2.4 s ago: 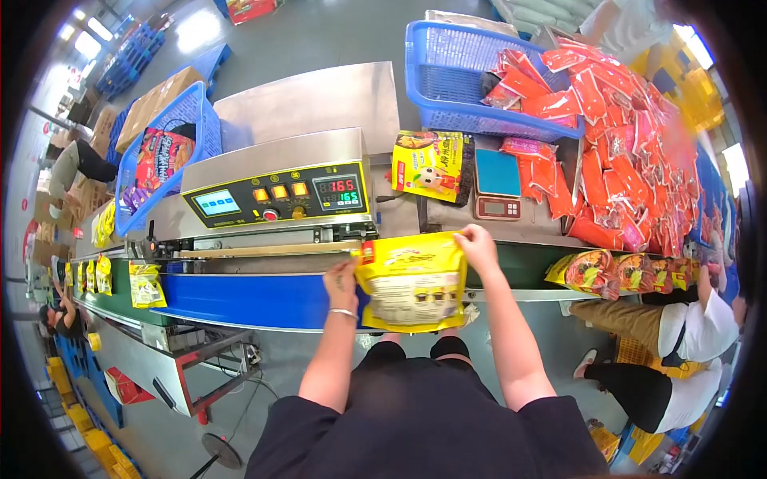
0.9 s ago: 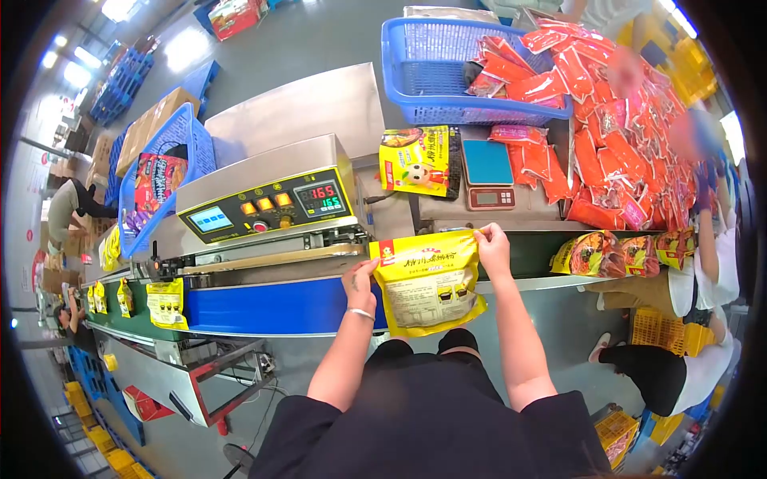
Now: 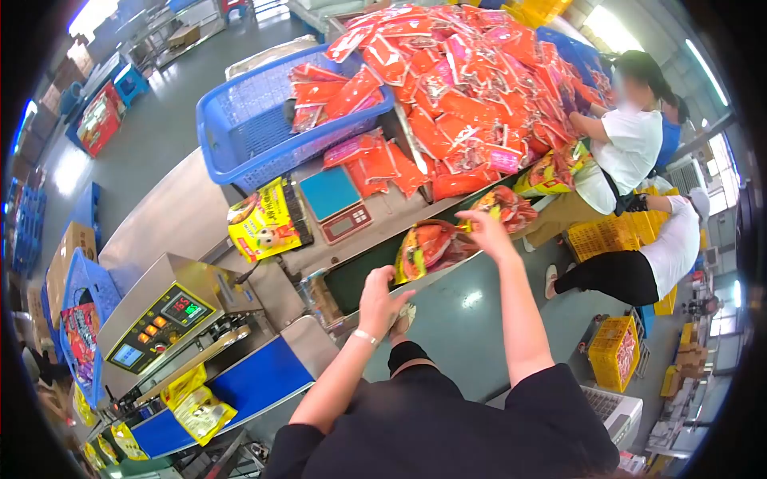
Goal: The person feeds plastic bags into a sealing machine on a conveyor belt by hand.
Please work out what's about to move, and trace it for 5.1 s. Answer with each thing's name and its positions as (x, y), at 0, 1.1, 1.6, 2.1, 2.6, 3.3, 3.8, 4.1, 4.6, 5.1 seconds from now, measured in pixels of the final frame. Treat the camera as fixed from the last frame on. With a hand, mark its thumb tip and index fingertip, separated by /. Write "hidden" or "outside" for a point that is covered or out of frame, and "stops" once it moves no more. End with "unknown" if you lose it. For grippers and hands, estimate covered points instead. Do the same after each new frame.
yellow noodle bag: (429, 248) (258, 360) (230, 380) (124, 449) stops
yellow noodle bag: (503, 211) (503, 211) (503, 211) (382, 294) (260, 360) (99, 446) stops
yellow noodle bag: (554, 171) (554, 171) (554, 171) (554, 171) (554, 171) (440, 237) (377, 309) (305, 357) (305, 363) (271, 374)
left hand: (407, 288)/(393, 274) (254, 335)/(254, 336) (188, 380)/(187, 379) (357, 319)/(354, 315) (255, 337)/(254, 337) (308, 316)/(298, 305) (323, 346)/(327, 337) (305, 406)/(310, 388) (277, 406)/(253, 393) (256, 388)/(255, 384)
right hand: (468, 226)/(459, 218) (321, 277)/(329, 276) (279, 301)/(275, 295) (445, 270)/(445, 266) (326, 273)/(332, 271) (469, 236)/(463, 210) (427, 295)/(428, 290) (335, 341)/(336, 337) (338, 340)/(336, 337) (305, 333)/(306, 332)

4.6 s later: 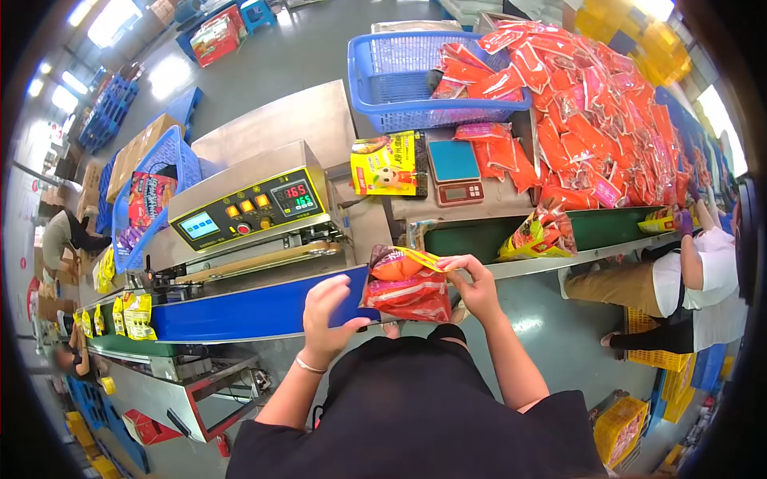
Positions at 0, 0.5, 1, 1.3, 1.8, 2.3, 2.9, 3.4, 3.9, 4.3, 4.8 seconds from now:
yellow noodle bag: (407, 284) (375, 280) (365, 272) (316, 288) (128, 287) stops
yellow noodle bag: (539, 235) (539, 235) (539, 235) (539, 235) (466, 235) (384, 268) (279, 272) (172, 262) stops
yellow noodle bag with cartoon face: (385, 164) (385, 164) (385, 164) (385, 164) (385, 164) (385, 164) (385, 164) (392, 154) (487, 133) (507, 143) (505, 162)
left hand: (370, 311)/(358, 286) (338, 296)/(339, 292) (322, 262)/(322, 264) (270, 280)/(271, 280) (445, 236)/(445, 227) (339, 263)/(339, 263) (262, 282)/(262, 279) (265, 365)/(261, 357) (295, 299)/(298, 291) (344, 281)/(349, 276) (394, 281)/(398, 274)
right hand: (448, 273)/(449, 268) (423, 254)/(425, 253) (410, 222)/(417, 224) (354, 239)/(355, 233) (492, 240)/(495, 231) (431, 222)/(440, 227) (344, 235)/(357, 234) (364, 178)/(365, 178) (493, 98)/(498, 94) (484, 165)/(492, 151) (498, 181)/(503, 163)

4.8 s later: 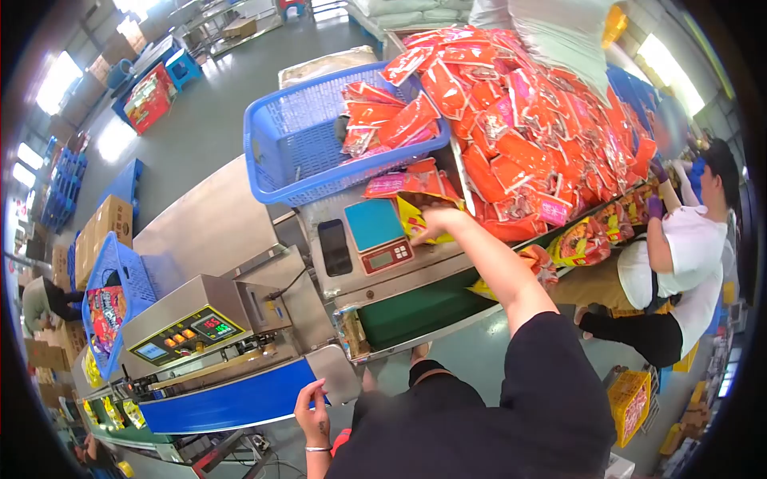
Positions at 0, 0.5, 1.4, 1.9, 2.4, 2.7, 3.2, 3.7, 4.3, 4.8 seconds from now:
yellow noodle bag: (524, 271) (510, 287) (236, 447) (255, 406) (186, 453) (114, 445) stops
yellow noodle bag: (581, 243) (581, 243) (581, 243) (581, 243) (552, 274) (528, 295) (477, 336) (270, 466) (248, 405) (130, 443)
left hand: (318, 389)/(321, 382) (468, 311)/(470, 297) (270, 420)/(271, 420) (270, 362)/(270, 361) (193, 397)/(191, 394) (286, 374)/(285, 368) (423, 338)/(422, 326) (316, 397)/(317, 398) (247, 369)/(247, 366) (379, 355)/(367, 337)
right hand: (416, 249)/(424, 219) (535, 287)/(529, 269) (327, 366)/(327, 365) (343, 316)/(354, 319) (293, 353)/(299, 350) (365, 356)/(372, 354) (500, 310)/(499, 293) (388, 356)/(392, 355) (306, 323)/(315, 321) (492, 320)/(484, 307)

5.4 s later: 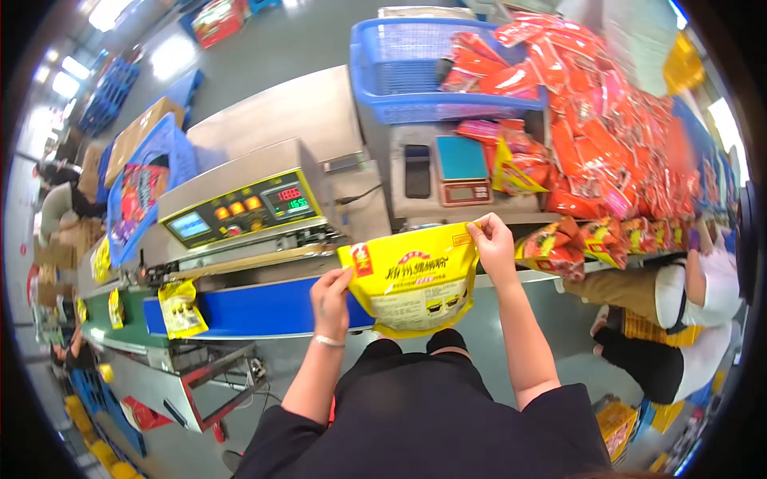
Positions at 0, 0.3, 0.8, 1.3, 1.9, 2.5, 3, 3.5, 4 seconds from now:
yellow noodle bag: (411, 279) (356, 279) (118, 304) stops
yellow noodle bag: (552, 247) (552, 247) (552, 247) (467, 266) (327, 285) (150, 303) stops
yellow noodle bag: (604, 241) (604, 241) (604, 241) (604, 241) (604, 241) (547, 251) (373, 276) (109, 306) (109, 306)
yellow noodle bag: hidden hidden (622, 230) (622, 230) (622, 230) (622, 230) (622, 230) (622, 230) (499, 263)
left hand: (349, 272)/(351, 271) (325, 261)/(324, 261) (405, 261)/(395, 243) (386, 289)/(387, 285) (283, 272)/(286, 272) (457, 268)/(456, 264) (336, 262)/(336, 262) (293, 265)/(288, 259) (393, 289)/(393, 289)
right hand: (470, 225)/(474, 230) (419, 228)/(426, 229) (556, 255)/(554, 228) (508, 239)/(512, 240) (366, 234)/(371, 228) (548, 267)/(551, 262) (432, 223)/(440, 224) (477, 227)/(469, 209) (525, 257)/(528, 251)

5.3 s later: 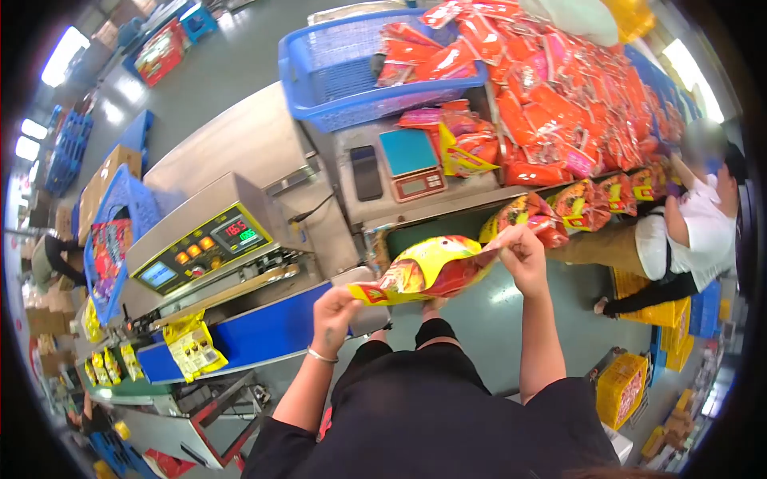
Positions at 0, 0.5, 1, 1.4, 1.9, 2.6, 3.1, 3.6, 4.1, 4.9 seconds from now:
yellow noodle bag: (425, 271) (311, 298) (114, 365) stops
yellow noodle bag: (524, 220) (524, 220) (524, 220) (429, 273) (315, 300) (100, 369) stops
yellow noodle bag: (580, 205) (580, 205) (580, 205) (580, 205) (580, 205) (476, 241) (313, 295) (271, 314) (101, 361) (101, 361)
yellow noodle bag: hidden hidden (576, 209) (576, 209) (576, 209) (576, 209) (576, 209) (576, 209) (484, 247) (323, 304)
left hand: (362, 300)/(360, 296) (269, 293)/(271, 290) (408, 264)/(398, 247) (367, 305)/(365, 302) (275, 292)/(276, 290) (432, 265)/(431, 258) (304, 278)/(304, 279) (222, 312)/(223, 309) (432, 270)/(432, 263) (308, 276)/(308, 277)
right hand: (495, 250)/(499, 245) (349, 239)/(357, 237) (526, 230)/(520, 218) (486, 235)/(487, 236) (354, 238)/(361, 238) (517, 241)/(512, 231) (394, 226)/(402, 227) (331, 253)/(330, 249) (508, 251)/(512, 245) (394, 226)/(403, 230)

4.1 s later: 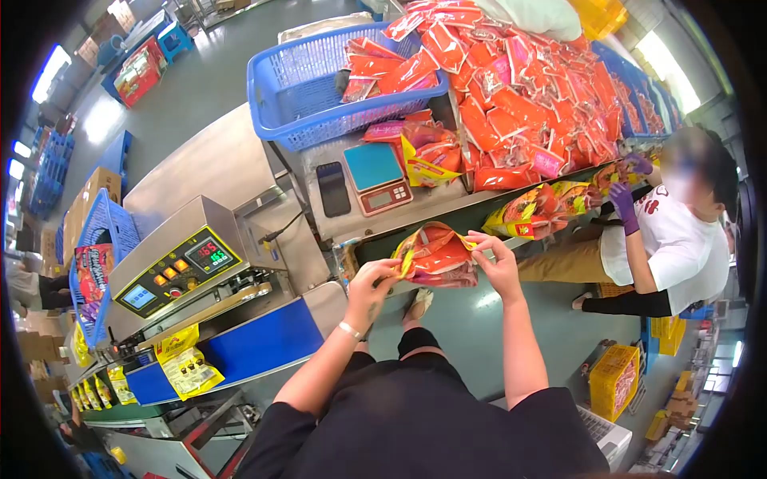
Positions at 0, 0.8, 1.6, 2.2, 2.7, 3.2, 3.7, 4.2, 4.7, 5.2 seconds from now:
yellow noodle bag: (435, 255) (287, 319) (109, 376) stops
yellow noodle bag: (527, 213) (527, 213) (447, 242) (338, 305) (284, 311) (124, 378) stops
yellow noodle bag: hidden (510, 220) (510, 220) (510, 220) (510, 220) (510, 220) (393, 274) (286, 310) (232, 341) (232, 341)
yellow noodle bag: hidden hidden hidden (533, 203) (533, 203) (533, 203) (533, 203) (533, 203) (533, 203) (478, 253)
left hand: (395, 281)/(395, 274) (280, 293)/(280, 294) (305, 286)/(298, 277) (303, 317)/(307, 314) (256, 303)/(255, 303) (305, 285)/(299, 279) (336, 316)/(338, 310) (255, 307)/(256, 307) (307, 279)/(303, 272) (399, 285)/(397, 282)
right hand: (470, 257)/(474, 251) (359, 240)/(368, 244) (487, 239)/(481, 218) (405, 271)/(407, 270) (329, 252)/(338, 250) (473, 215)/(468, 193) (455, 249)/(458, 247) (327, 253)/(333, 252) (485, 214)/(481, 200) (508, 249)/(512, 242)

